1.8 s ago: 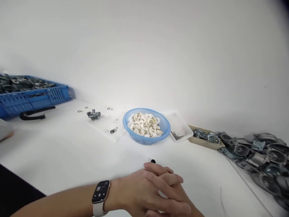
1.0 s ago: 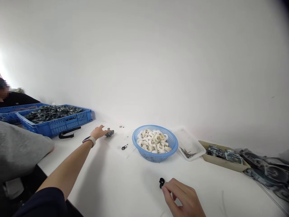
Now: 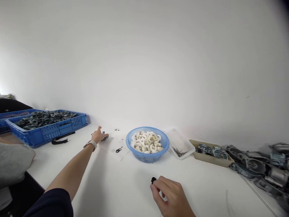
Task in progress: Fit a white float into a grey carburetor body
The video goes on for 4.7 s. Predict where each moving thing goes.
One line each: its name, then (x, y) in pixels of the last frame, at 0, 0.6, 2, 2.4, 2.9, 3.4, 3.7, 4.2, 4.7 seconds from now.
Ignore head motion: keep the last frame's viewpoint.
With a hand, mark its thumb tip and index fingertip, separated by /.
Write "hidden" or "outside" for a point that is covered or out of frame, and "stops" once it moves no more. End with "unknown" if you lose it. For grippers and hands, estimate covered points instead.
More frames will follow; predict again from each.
grey carburetor body: (104, 137) (118, 147) (147, 179) (146, 184) (145, 186) (148, 191) stops
white plastic float: hidden hidden hidden hidden hidden hidden (150, 145) (150, 172) (143, 177)
left hand: (106, 133)/(103, 130) (117, 141)/(117, 137) (144, 200)/(153, 164) (141, 201)/(149, 174) (137, 195)/(148, 164) (140, 210)/(150, 172) (140, 208)/(150, 174) (142, 202)/(147, 171) (143, 203)/(145, 176)
right hand: (156, 184)/(156, 195) (148, 198)/(142, 192) (150, 194)/(150, 170) (149, 203)/(150, 175) (159, 164)/(158, 157) (149, 147)/(150, 147) (150, 146)/(149, 144) (149, 175)/(149, 165) (143, 176)/(145, 171)

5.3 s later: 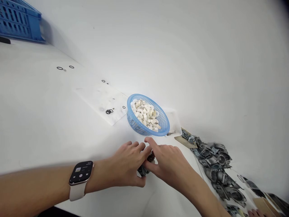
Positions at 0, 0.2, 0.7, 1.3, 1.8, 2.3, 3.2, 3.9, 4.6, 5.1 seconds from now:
left hand: (142, 176)/(147, 159) (141, 176)/(148, 157) (144, 173)/(151, 155) (149, 168)/(150, 156) (147, 166)/(149, 158) (150, 166)/(152, 157) (149, 165)/(152, 157) (149, 165)/(154, 157) (150, 164)/(153, 153) (147, 153)/(147, 145)
right hand: (149, 158)/(145, 146) (154, 154)/(154, 139) (167, 132)/(168, 130) (169, 128)/(170, 127) (159, 156)/(157, 154) (157, 154)/(155, 154) (160, 154)/(155, 160) (157, 169)/(155, 158) (154, 173)/(156, 154) (147, 181)/(151, 149)

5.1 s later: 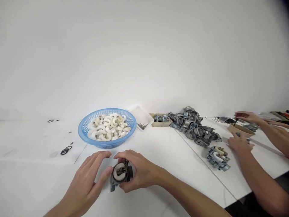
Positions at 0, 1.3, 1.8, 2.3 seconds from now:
grey carburetor body: (121, 174) hidden (226, 149) (225, 151)
white plastic float: (120, 172) hidden hidden (223, 149)
left hand: (108, 167)/(110, 157) (117, 192)/(120, 168) (119, 193)/(121, 169) (119, 184)/(121, 164)

